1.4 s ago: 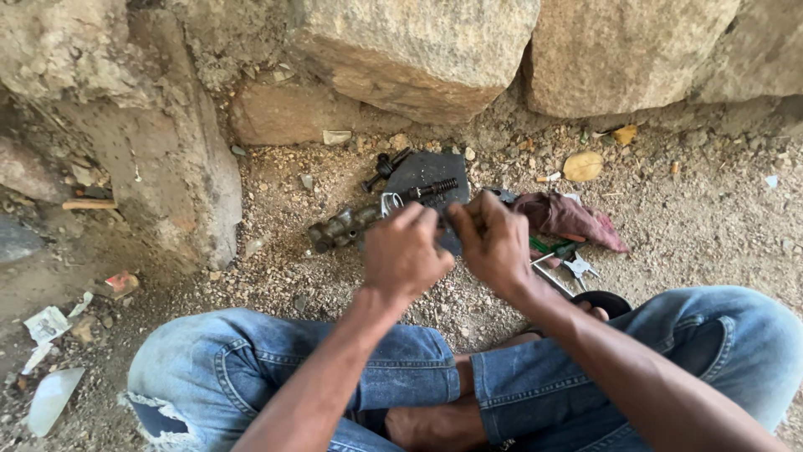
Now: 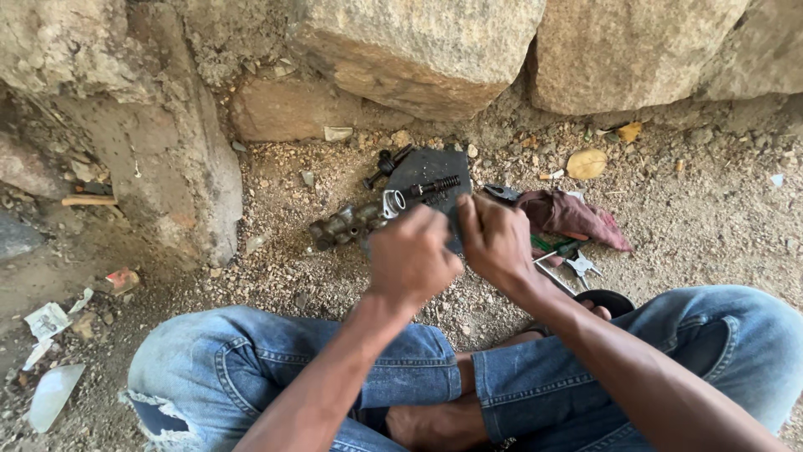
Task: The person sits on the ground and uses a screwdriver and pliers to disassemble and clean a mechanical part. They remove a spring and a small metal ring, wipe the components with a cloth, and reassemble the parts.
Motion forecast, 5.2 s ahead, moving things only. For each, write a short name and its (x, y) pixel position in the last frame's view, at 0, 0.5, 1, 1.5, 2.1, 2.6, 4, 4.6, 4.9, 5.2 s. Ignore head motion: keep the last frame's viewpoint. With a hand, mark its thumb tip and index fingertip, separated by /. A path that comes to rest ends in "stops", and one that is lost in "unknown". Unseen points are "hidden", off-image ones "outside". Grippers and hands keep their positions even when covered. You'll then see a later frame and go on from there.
small metal piston: hidden (421, 207) (427, 217) (428, 216) (428, 214) (422, 224) (434, 211) (411, 221) stops
small piece of green sandpaper: (453, 217) (476, 210) (477, 207) (472, 211) (470, 217) (471, 212) (455, 200) hidden hidden hidden
left hand: (433, 245)/(438, 229) (416, 229)/(421, 222) (411, 231)/(419, 224) (416, 235)/(425, 226) (418, 234)/(425, 228) (412, 233)/(421, 228) (424, 200)/(435, 204) (426, 210)/(429, 210) (426, 212)/(430, 211) (429, 216)/(437, 217)
right hand: (471, 193)/(474, 225) (484, 181)/(474, 216) (478, 181)/(477, 214) (475, 187)/(469, 218) (472, 188)/(475, 222) (468, 186)/(476, 213) (455, 200)/(453, 215) (447, 212)/(446, 225) stops

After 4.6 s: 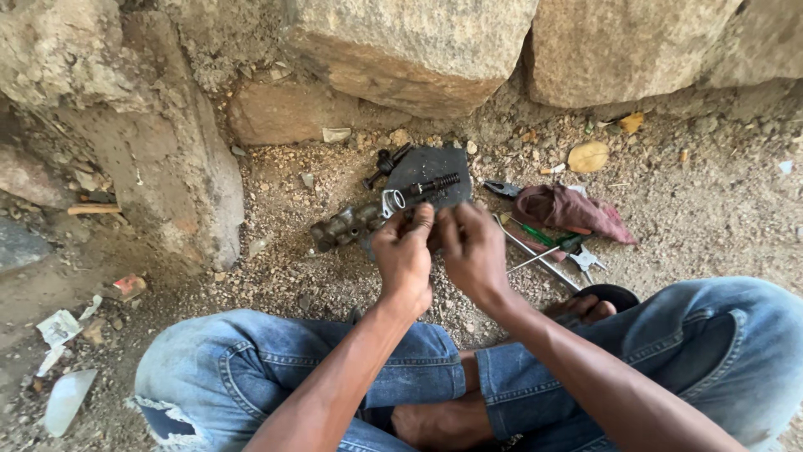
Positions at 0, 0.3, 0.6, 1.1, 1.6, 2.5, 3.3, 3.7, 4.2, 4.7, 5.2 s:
small metal piston: (412, 220) (412, 223) (413, 224) (413, 220) (415, 224) (423, 205) (416, 212) (414, 208) (417, 206) (423, 197) (427, 207)
small piece of green sandpaper: hidden hidden hidden hidden hidden (452, 203) (441, 219) (435, 226) (445, 216) (475, 187) (451, 208)
left hand: (426, 208)/(430, 208) (427, 210)/(431, 210) (430, 214)/(438, 215) (434, 214)/(438, 213) (431, 213)/(437, 213) (424, 206)/(425, 197) (429, 215)/(432, 209) (427, 211)/(429, 204) (428, 206)/(429, 201) (423, 204)/(419, 184) (436, 210)/(424, 204)
right hand: (448, 210)/(447, 222) (447, 209)/(451, 226) (450, 208)/(448, 224) (449, 204)/(447, 222) (450, 208)/(442, 224) (457, 189)/(454, 210) (449, 209)/(446, 223) (445, 211)/(443, 211) (459, 198)/(446, 213) (477, 189)/(476, 177) (452, 205)/(459, 213)

